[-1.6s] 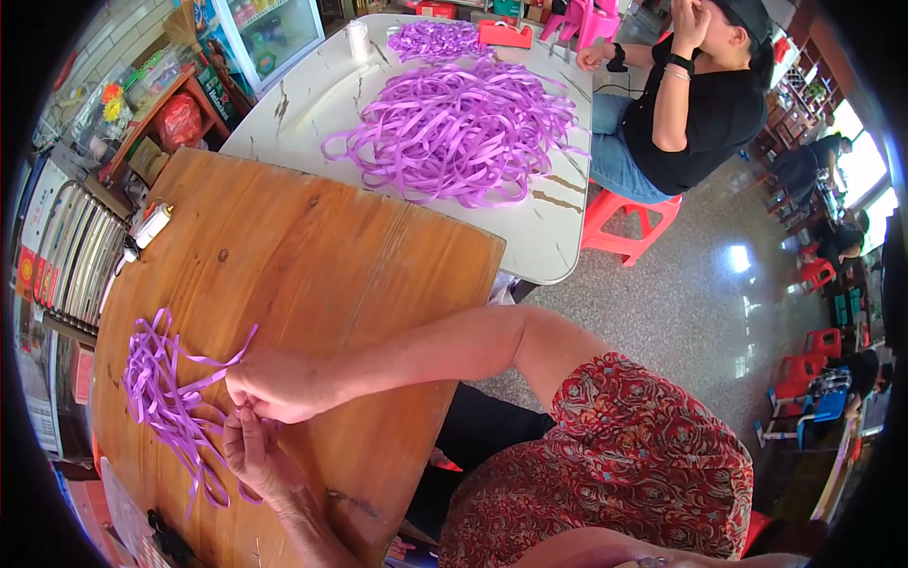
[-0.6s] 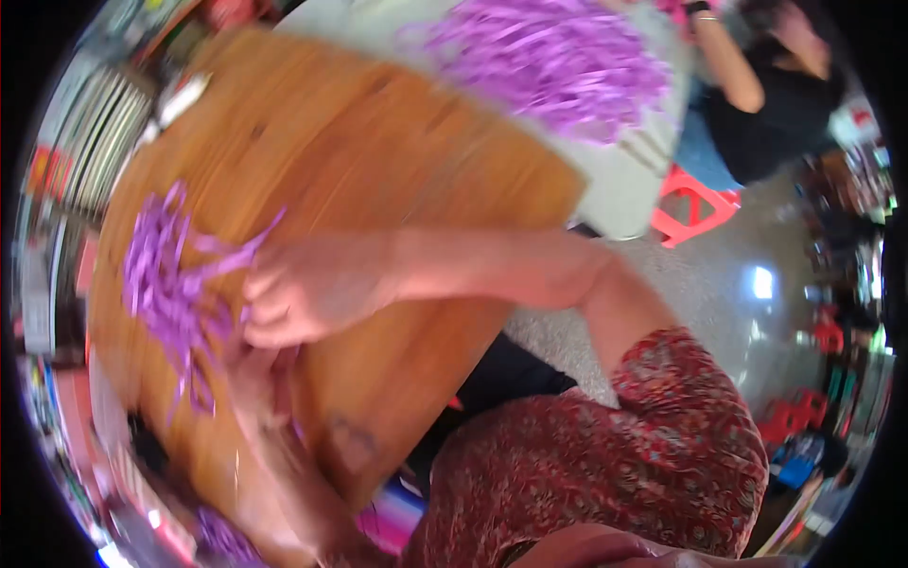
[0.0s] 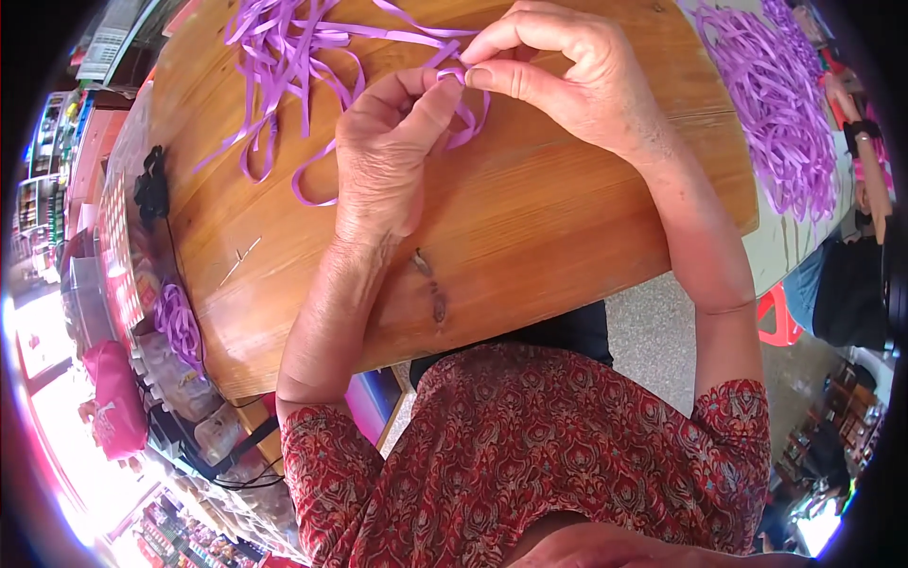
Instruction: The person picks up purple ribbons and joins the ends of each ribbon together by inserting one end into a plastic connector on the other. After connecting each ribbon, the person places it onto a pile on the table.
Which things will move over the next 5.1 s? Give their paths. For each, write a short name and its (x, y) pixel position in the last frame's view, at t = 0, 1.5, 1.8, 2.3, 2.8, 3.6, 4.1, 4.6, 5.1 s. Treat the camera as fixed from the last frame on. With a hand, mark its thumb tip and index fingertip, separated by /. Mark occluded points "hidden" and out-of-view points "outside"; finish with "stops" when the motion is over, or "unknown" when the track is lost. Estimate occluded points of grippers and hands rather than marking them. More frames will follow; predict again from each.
purple ribbon with plastic connector: (454, 77) (445, 72) (451, 72) (468, 75) (466, 76) (482, 86) (459, 74) (465, 71) (423, 35)
left hand: (448, 84)/(451, 82) (431, 84)/(444, 72) (436, 84)/(450, 73) (455, 91)/(462, 73) (444, 90)/(450, 79) (456, 86)/(465, 88) (438, 82)/(443, 80) (428, 82)/(438, 83) (392, 65)/(411, 61)
right hand: (485, 66)/(483, 47) (500, 51)/(498, 24) (482, 72)/(481, 50) (489, 64)/(486, 54) (493, 66)/(479, 35) (491, 95)/(463, 51) (509, 66)/(508, 57) (499, 81)/(478, 27) (468, 106)/(446, 52)

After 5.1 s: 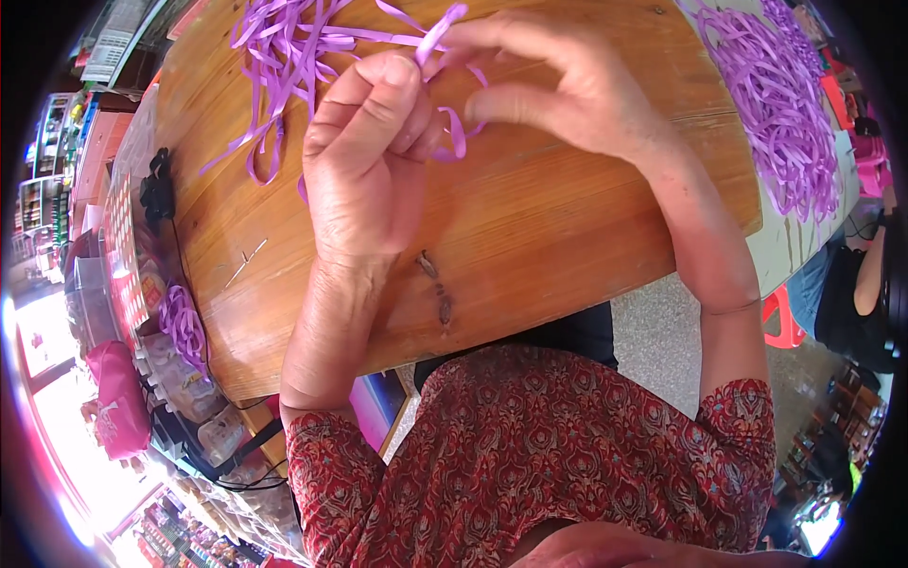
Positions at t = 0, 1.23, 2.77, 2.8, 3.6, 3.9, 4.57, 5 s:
purple ribbon with plastic connector: (430, 43) (483, 37) (489, 71) (490, 71) (460, 70) (464, 73) (455, 56) (451, 62)
left hand: (400, 72)/(418, 69) (452, 63)/(473, 75) (476, 83)/(483, 72) (473, 83)/(480, 74) (428, 70)/(434, 70) (436, 77)/(438, 72) (422, 75)/(421, 68) (461, 85)/(462, 73)
right hand: (473, 112)/(452, 59) (523, 36)/(502, 18) (511, 78)/(491, 60) (510, 75)/(490, 55) (494, 79)/(472, 40) (494, 87)/(479, 63) (504, 75)/(448, 56) (484, 85)/(456, 60)

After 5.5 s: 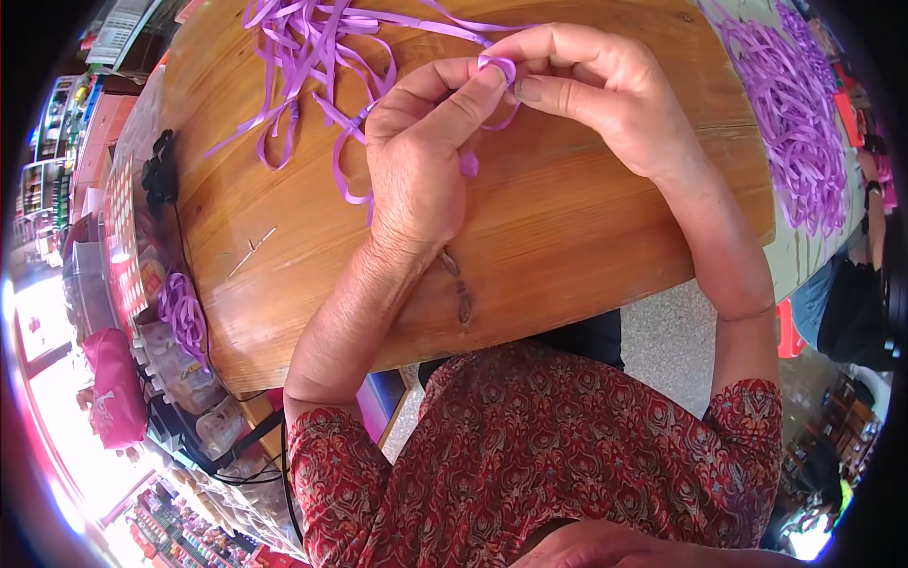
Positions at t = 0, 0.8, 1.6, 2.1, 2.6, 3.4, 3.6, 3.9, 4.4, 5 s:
purple ribbon with plastic connector: (498, 67) (507, 83) (508, 67) (512, 74) (519, 82) (504, 70) (515, 72) (516, 70) (517, 71) (526, 71)
left hand: (489, 73)/(496, 73) (507, 88)/(507, 92) (501, 81)/(503, 70) (503, 96)/(508, 73) (507, 103)/(515, 78) (498, 90)/(504, 73) (505, 93)/(506, 69) (505, 87)/(505, 66) (505, 85)/(506, 77) (492, 77)/(491, 79)
right hand: (520, 89)/(495, 62) (539, 74)/(529, 33) (533, 68)/(525, 76) (549, 65)/(527, 75) (556, 67)/(531, 81) (562, 79)/(553, 51) (547, 73)/(542, 62) (542, 65)/(538, 55) (553, 71)/(531, 10) (572, 77)/(556, 31)

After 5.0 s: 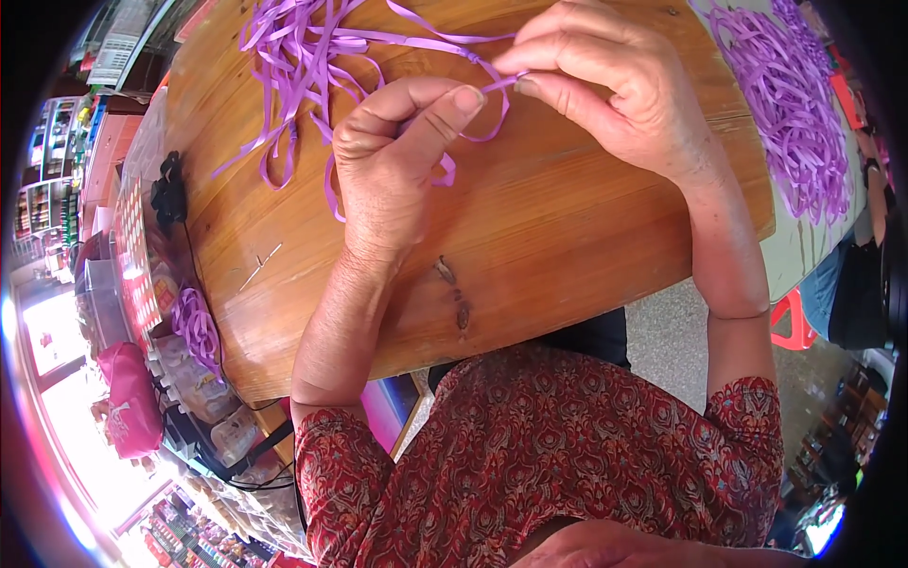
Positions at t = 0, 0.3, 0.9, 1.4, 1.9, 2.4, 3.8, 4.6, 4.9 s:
purple ribbon with plastic connector: (498, 85) (500, 86) (486, 80) (495, 86) (506, 62) (512, 93) (436, 296) (489, 166) (455, 179)
left hand: (467, 93)/(469, 94) (470, 95)/(469, 99) (455, 90)/(455, 97) (466, 99)/(465, 101) (498, 117)/(496, 108) (400, 196)/(393, 171) (419, 317)/(442, 280) (231, 282)/(233, 274) (215, 293)/(214, 281)
right hand: (541, 87)/(519, 43) (525, 85)/(515, 51) (536, 79)/(536, 62) (524, 76)/(530, 62) outside unknown

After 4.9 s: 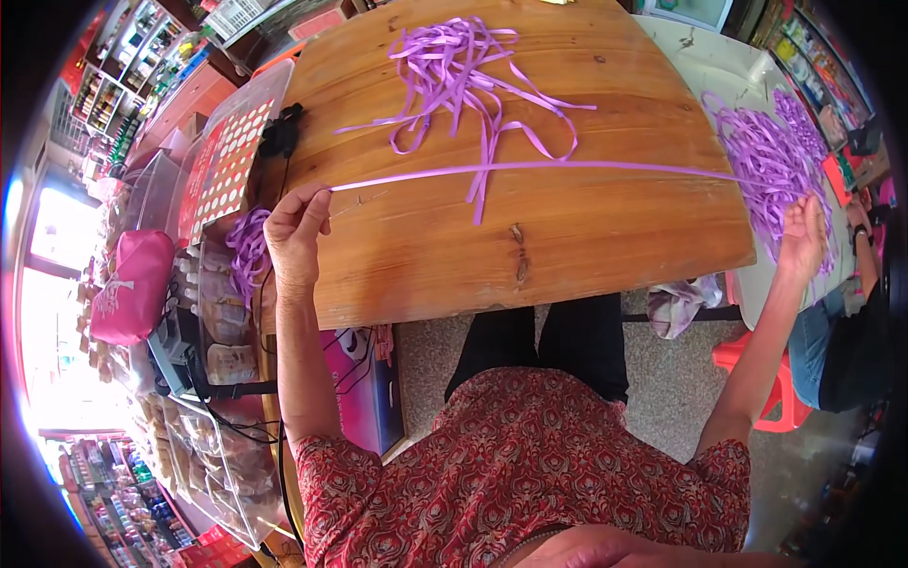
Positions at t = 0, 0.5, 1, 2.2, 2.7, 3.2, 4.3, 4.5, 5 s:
purple ribbon with plastic connector: (546, 165) (539, 139) (556, 223) (556, 186) (556, 193) (558, 205) (570, 225) (575, 221) (576, 197)
left hand: (324, 195)/(327, 188) (322, 173)/(328, 165) (450, 159)/(449, 140) (546, 199)/(543, 179) (547, 200)/(545, 187) (555, 214)/(547, 198) (562, 244)/(553, 219) (571, 244)/(561, 221) (572, 206)/(564, 195)
right hand: (814, 203)/(809, 191) (807, 182)/(804, 170) (681, 156)/(682, 126) (567, 197)/(569, 169) (561, 204)/(565, 182) (561, 218)/(570, 196) (576, 236)/(577, 215) (580, 237)/(583, 212) (581, 212)/(582, 186)

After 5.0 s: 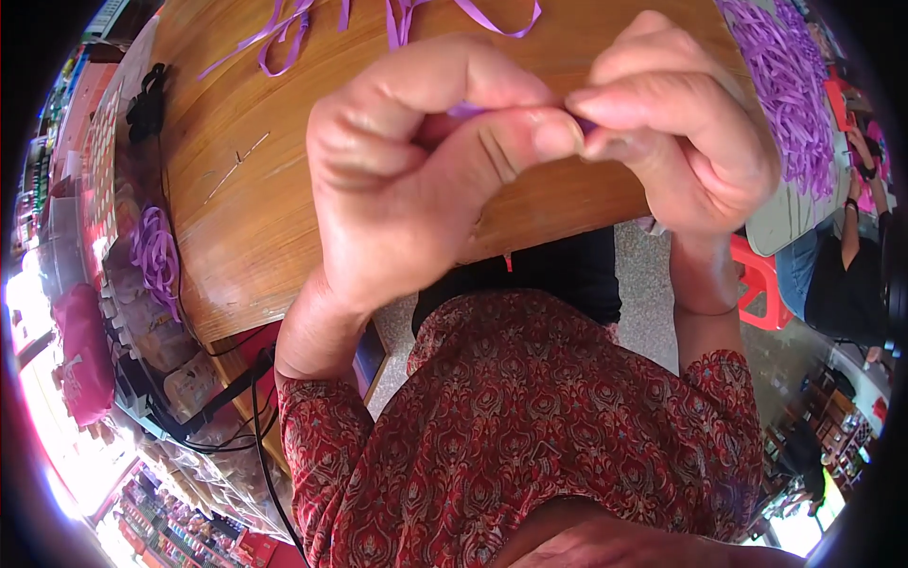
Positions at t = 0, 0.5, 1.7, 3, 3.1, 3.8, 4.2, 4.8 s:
purple ribbon with plastic connector: (582, 125) (582, 100) (549, 152) (542, 183) (544, 186) (548, 196) (529, 116) (515, 119)
left hand: (575, 147)/(557, 122) (560, 121)/(550, 83) (532, 178)/(526, 128) (540, 212)/(524, 165) (539, 214)/(523, 168) (509, 221)/(529, 184) (523, 138)/(510, 126) (517, 138)/(514, 129)
right hand: (590, 152)/(591, 101) (581, 136)/(580, 57) (569, 165)/(558, 116) (569, 186)/(549, 148) (570, 189)/(551, 153) (547, 224)/(562, 201) (534, 114)/(546, 153) (539, 134)/(516, 93)

